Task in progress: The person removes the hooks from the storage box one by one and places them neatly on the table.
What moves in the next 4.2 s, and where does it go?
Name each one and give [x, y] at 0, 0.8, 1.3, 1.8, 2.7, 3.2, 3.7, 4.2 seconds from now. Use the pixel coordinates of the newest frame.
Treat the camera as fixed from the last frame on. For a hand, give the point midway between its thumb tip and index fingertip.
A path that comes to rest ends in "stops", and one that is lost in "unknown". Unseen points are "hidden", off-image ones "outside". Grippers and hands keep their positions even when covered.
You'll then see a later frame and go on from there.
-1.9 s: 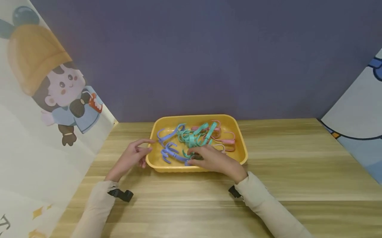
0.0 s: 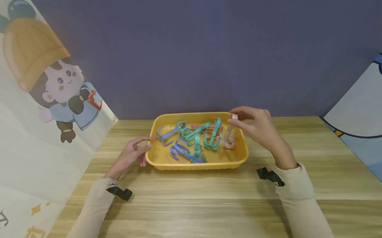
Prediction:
beige plastic hook: [229, 134] [250, 113] [246, 120] [246, 120] [245, 120] stops
right hand: [232, 118] [259, 96] [251, 106] [251, 107] [254, 105] [245, 103] [221, 113] [197, 133]

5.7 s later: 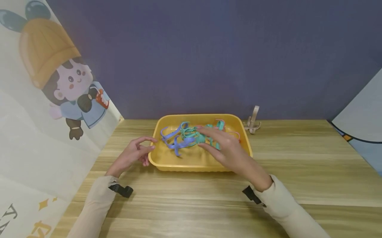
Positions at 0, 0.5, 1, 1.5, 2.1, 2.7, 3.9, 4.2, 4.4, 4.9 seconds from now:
green plastic hook: [199, 139] [220, 124] [246, 111] [269, 109] [281, 113] [274, 121] [279, 122] stops
right hand: [200, 140] [225, 117] [255, 102] [278, 94] [288, 97] [280, 105] [290, 107] [289, 107] [290, 105] [289, 102]

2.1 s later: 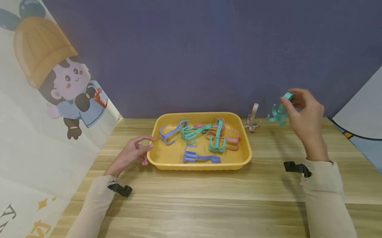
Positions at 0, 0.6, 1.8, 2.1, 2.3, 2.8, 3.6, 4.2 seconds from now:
green plastic hook: [281, 111] [274, 119] stops
right hand: [288, 94] [279, 103] [289, 105] [289, 105] [289, 103] [289, 99] [263, 102] [222, 123]

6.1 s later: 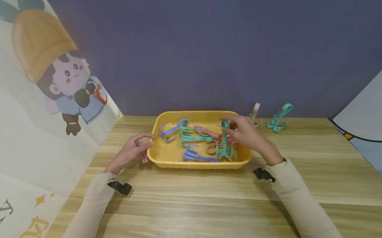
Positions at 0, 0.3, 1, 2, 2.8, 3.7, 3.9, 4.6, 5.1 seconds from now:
green plastic hook: [225, 142] [227, 146] [227, 151] [235, 146] [230, 146] [273, 122] [281, 120] [300, 121] [305, 119]
right hand: [222, 125] [225, 135] [227, 141] [237, 135] [232, 137] [281, 109] [291, 104] [309, 105] [312, 105]

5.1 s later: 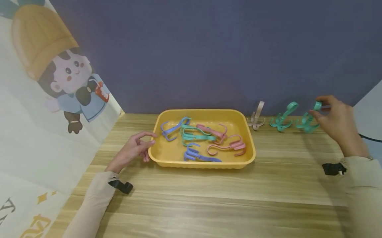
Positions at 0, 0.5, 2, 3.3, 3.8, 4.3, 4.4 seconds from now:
green plastic hook: [310, 119] [308, 119] [315, 109] stops
pink plastic hook: [230, 147] [230, 147] [230, 147] [237, 145] [219, 148] [226, 147] [228, 146]
left hand: [156, 140] [156, 141] [155, 159] stops
right hand: [319, 104] [318, 104] [267, 118] [214, 157] [211, 153] [211, 148] [215, 147]

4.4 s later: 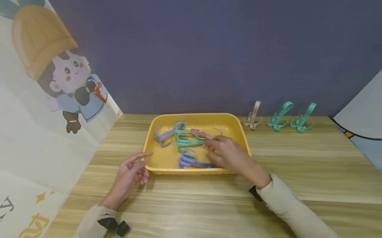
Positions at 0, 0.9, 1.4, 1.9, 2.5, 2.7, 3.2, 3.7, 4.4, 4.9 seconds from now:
pink plastic hook: [218, 152] [230, 150] [231, 151] [233, 150] [243, 140] [248, 136] [261, 127] [261, 129] [259, 134] [258, 135]
right hand: [208, 151] [226, 140] [233, 140] [236, 138] [251, 127] [257, 124] [271, 115] [271, 116] stops

